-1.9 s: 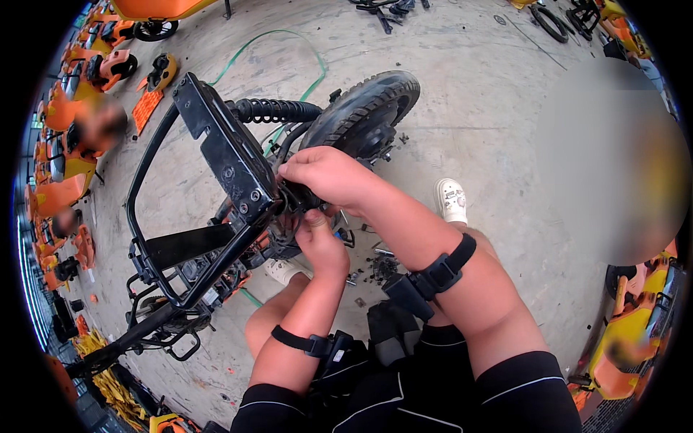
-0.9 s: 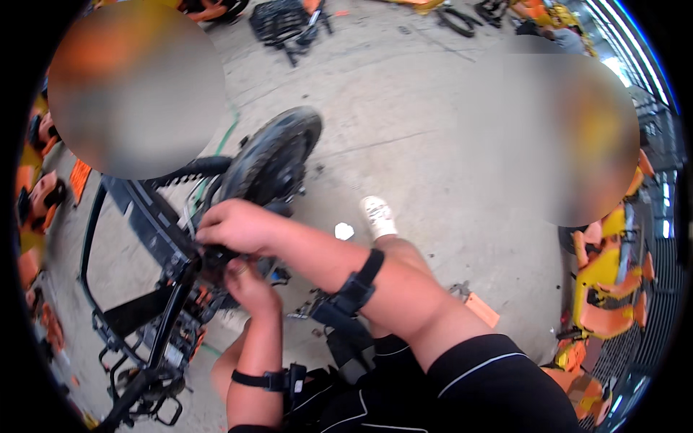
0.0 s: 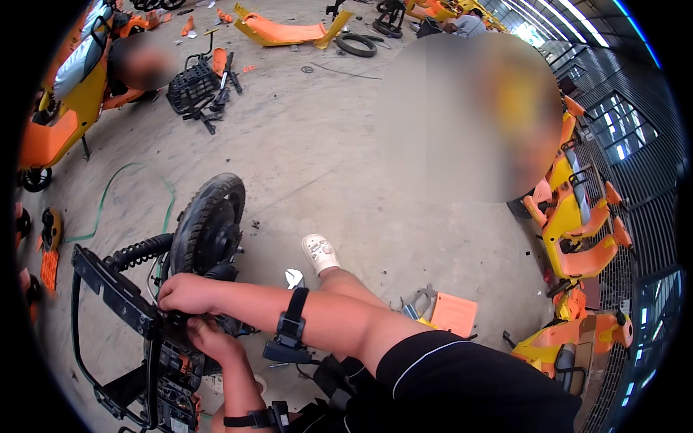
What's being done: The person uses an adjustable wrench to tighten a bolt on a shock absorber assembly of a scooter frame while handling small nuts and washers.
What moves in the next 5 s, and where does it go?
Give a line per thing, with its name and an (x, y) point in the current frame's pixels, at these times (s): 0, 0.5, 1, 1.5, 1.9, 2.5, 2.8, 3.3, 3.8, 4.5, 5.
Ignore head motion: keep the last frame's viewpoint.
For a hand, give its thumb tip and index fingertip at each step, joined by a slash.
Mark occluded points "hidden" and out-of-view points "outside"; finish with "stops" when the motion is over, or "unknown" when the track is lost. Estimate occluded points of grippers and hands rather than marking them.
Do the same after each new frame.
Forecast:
right hand: (165, 308)/(164, 307) (160, 312)/(159, 312) (165, 312)/(163, 311) (170, 309)/(162, 309) (169, 307)/(161, 302) (164, 294)/(159, 292) (160, 306)/(161, 303) (164, 277)/(163, 280) (161, 289)/(167, 294) (169, 306)/(164, 304) (166, 305)/(161, 301)

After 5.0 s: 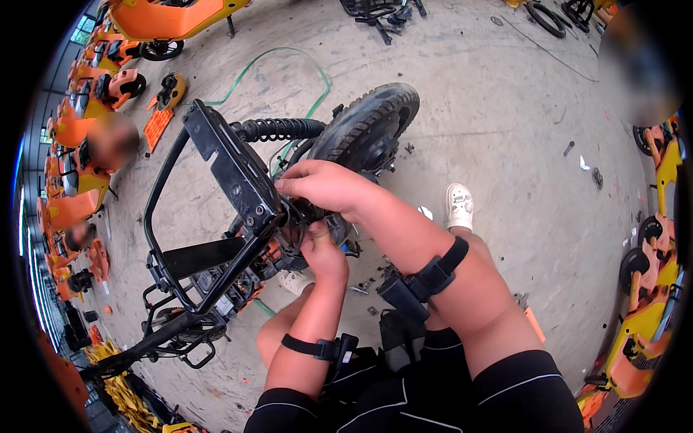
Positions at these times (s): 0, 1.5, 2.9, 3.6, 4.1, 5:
left hand: (309, 225)/(317, 208) (312, 224)/(316, 209) (326, 190)/(331, 177) (296, 206)/(302, 179) (292, 210)/(292, 184) (266, 261)/(267, 253)
right hand: (287, 193)/(281, 187) (288, 199)/(289, 190) (310, 188)/(307, 176) (357, 283)/(357, 274) (368, 289)/(362, 282) (322, 235)/(329, 231)

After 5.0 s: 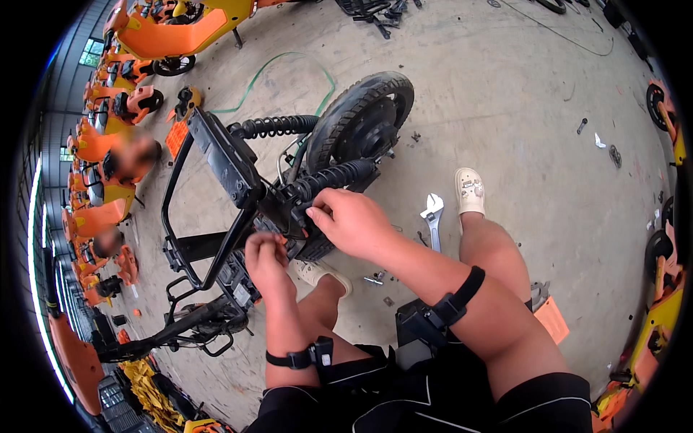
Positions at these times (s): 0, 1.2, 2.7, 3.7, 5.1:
left hand: (271, 240)/(272, 233) (281, 181)/(295, 183) (282, 197)/(295, 197) (283, 180)/(298, 181) (285, 164)/(302, 166)
right hand: (315, 211)/(324, 209) (297, 202)/(306, 210) (298, 194)/(299, 208) (310, 197)/(306, 213) (406, 221)/(416, 231)

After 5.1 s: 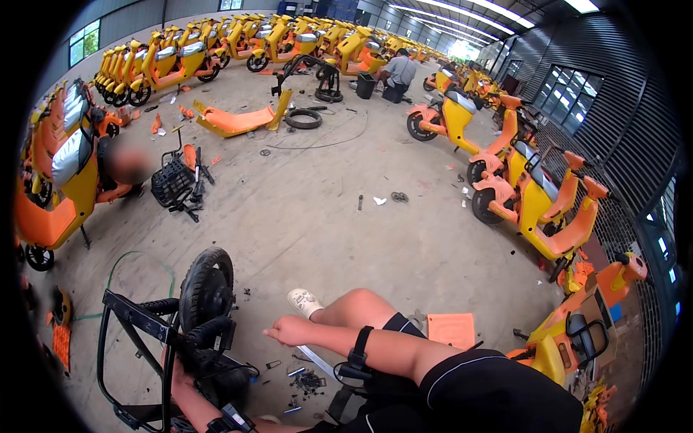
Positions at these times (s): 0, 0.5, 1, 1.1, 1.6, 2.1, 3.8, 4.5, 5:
left hand: (172, 338)/(183, 336) (171, 341)/(180, 337) (166, 346)/(175, 339) (169, 344)/(179, 338) (164, 346)/(174, 344) (180, 353)/(181, 346) (173, 343)/(179, 344) (175, 348)/(179, 348) (169, 349)/(177, 352)
right hand: (268, 336)/(279, 340) (282, 356)/(289, 353) (292, 373)/(292, 368) (294, 375)/(294, 369) (274, 372)/(274, 367) (219, 355)/(220, 350) (200, 351)/(209, 353) stops

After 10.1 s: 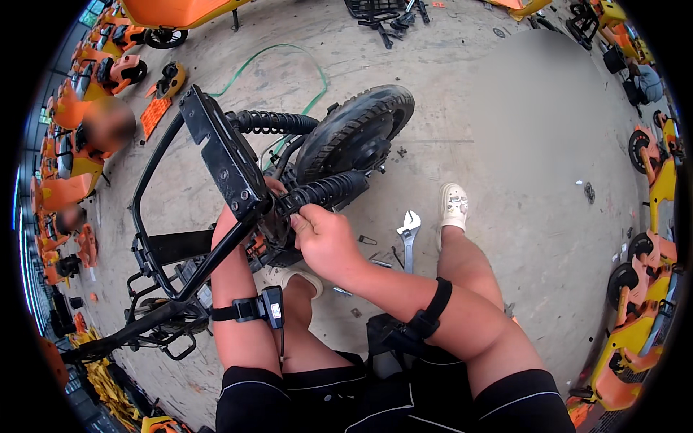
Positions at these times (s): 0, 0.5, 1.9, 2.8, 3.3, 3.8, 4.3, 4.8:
left hand: (276, 187)/(279, 193) (273, 189)/(280, 195) (268, 194)/(277, 188) (304, 206)/(267, 187) (305, 203)/(277, 185) (299, 212)/(269, 191) (289, 220)/(256, 198) (291, 206)/(270, 186)
right hand: (298, 218)/(302, 228) (296, 218)/(301, 229) (297, 238)/(313, 245) (400, 222)/(407, 221) (426, 248)/(430, 246) (398, 261)/(402, 259) (395, 261)/(395, 260) (397, 268)/(398, 267)

